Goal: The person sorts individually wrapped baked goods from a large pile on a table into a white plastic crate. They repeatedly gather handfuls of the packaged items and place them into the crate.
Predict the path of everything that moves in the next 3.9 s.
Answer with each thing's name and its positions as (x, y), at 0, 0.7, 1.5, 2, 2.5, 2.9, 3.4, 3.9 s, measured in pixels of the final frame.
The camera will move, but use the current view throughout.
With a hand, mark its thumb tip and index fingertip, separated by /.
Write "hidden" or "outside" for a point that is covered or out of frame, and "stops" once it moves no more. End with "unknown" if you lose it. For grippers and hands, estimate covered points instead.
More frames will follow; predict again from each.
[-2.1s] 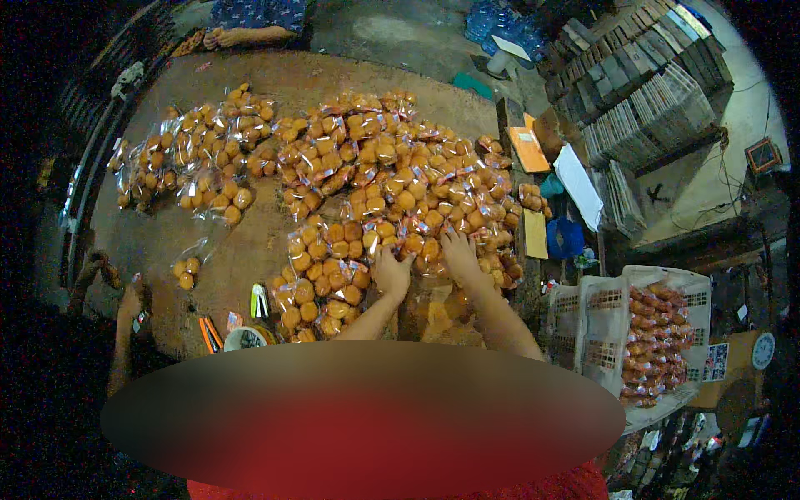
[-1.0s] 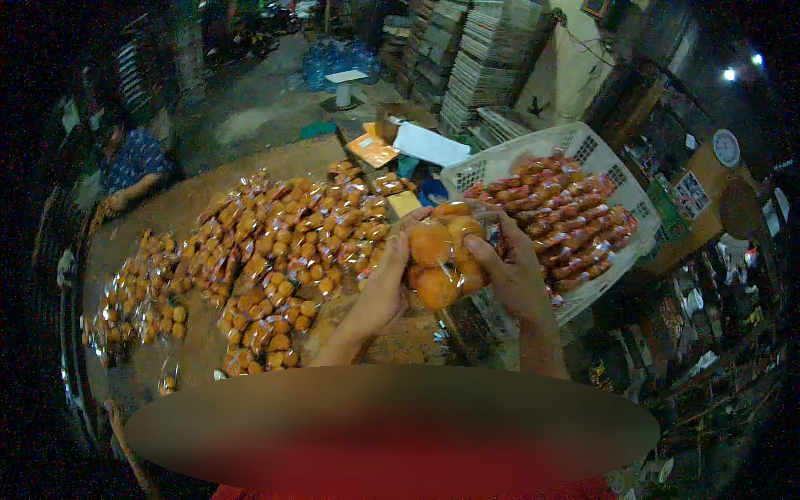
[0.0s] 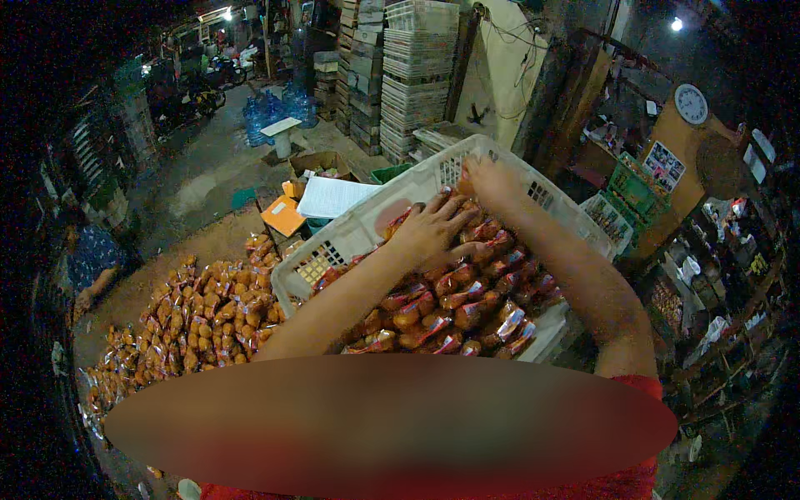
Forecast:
bunch of wrapped bun packs: hidden (201, 452) (187, 441) (205, 473) (217, 461) (219, 483) (212, 466) (196, 435)
bunch of wrapped bun packs: hidden hidden (269, 424) (238, 401) (258, 445) (249, 464) (275, 443) (231, 391)
left hand: (476, 250)/(472, 209) (271, 446)/(254, 433) (204, 443)/(186, 450) (208, 470)/(210, 474) (214, 458)/(224, 463) (235, 492)/(216, 485) (227, 476)/(209, 466) (199, 436)/(194, 437)
right hand: (465, 186)/(478, 171) (377, 199)/(385, 182) (265, 433)/(268, 418) (239, 412)/(239, 391) (255, 449)/(260, 445) (244, 475)/(253, 462) (282, 449)/(261, 429) (227, 399)/(229, 384)

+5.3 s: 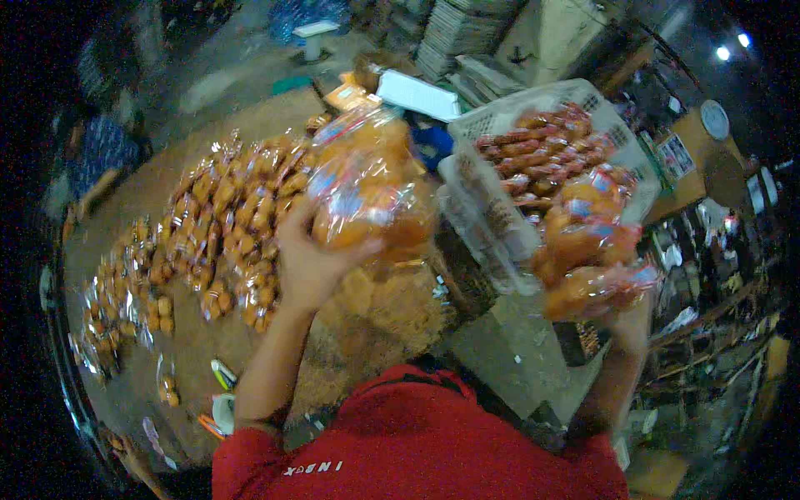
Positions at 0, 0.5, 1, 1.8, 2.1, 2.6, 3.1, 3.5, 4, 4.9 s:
bunch of wrapped bun packs: (369, 187) (547, 162) (573, 153) (550, 179) (495, 154) (495, 154) (495, 154) (495, 154) (495, 154) hidden
bunch of wrapped bun packs: (590, 244) (640, 190) (646, 176) (653, 178) (620, 178) (620, 178) (620, 178) (620, 178) (620, 178) hidden
white plastic mesh crate lid: hidden hidden hidden hidden hidden (486, 276) (511, 285) (703, 243) (713, 123) (559, 166)
left hand: (376, 233)/(347, 190) (541, 134)/(524, 125) (581, 127)/(569, 118) (556, 163)/(561, 132) (479, 98)/(483, 68) (432, 269)/(417, 248) (432, 239)/(416, 220) (540, 113)/(513, 69) (641, 68)/(597, 33) (499, 223)/(473, 227)
right hand: (588, 278)/(593, 241) (655, 201)/(643, 165) (656, 177)/(640, 159) (656, 177)/(649, 158) (654, 211)/(662, 199) (473, 279)/(466, 281) (505, 289)/(502, 288) (674, 295)/(672, 287) (771, 225)/(769, 211) (638, 152)/(635, 148)

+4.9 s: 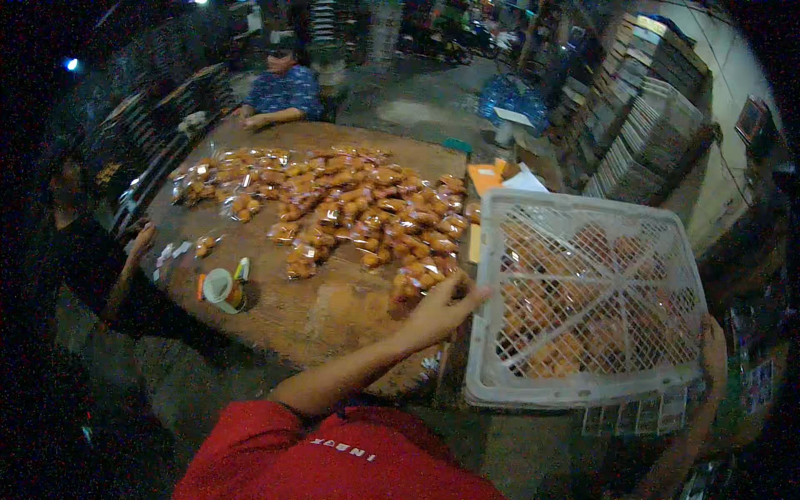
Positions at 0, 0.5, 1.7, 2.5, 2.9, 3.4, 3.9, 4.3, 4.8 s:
white plastic mesh crate lid: (600, 290) (592, 294) (593, 256) (592, 249) (590, 251) (597, 256) (592, 247) (579, 242) (587, 242)
left hand: (487, 296)/(470, 294) (501, 289)/(490, 248) (522, 186)/(515, 154) (519, 164)/(514, 171) (523, 167)/(516, 172) stops
right hand: (708, 319)/(709, 317) (713, 317)/(717, 313) (601, 342)/(593, 353) (553, 339)/(553, 344) (471, 332)/(507, 336) (468, 338)/(508, 345) (438, 278)/(479, 229) (457, 272)/(482, 230) (484, 335)/(521, 334)

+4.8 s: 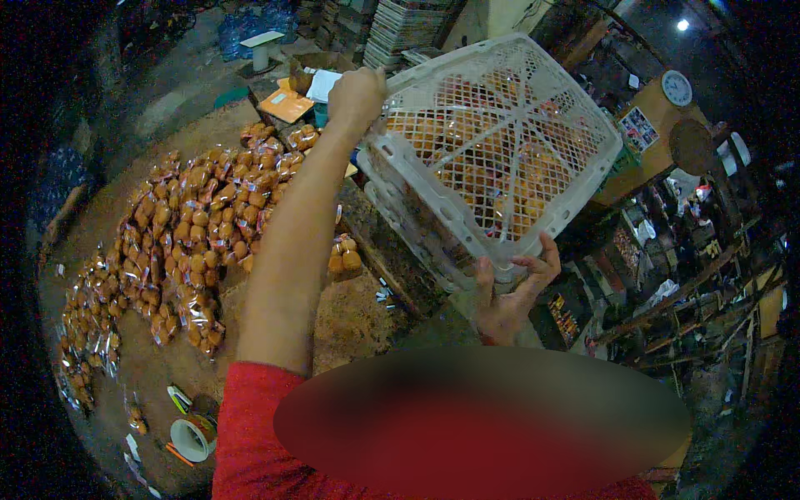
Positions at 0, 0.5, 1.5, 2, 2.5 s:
white plastic mesh crate lid: (510, 125) (508, 123) (495, 121) (495, 121) (491, 128)
right hand: (484, 263)/(519, 240) (479, 270)/(480, 270) (510, 227)/(504, 231) (542, 209)/(533, 214) (542, 220)/(535, 219)

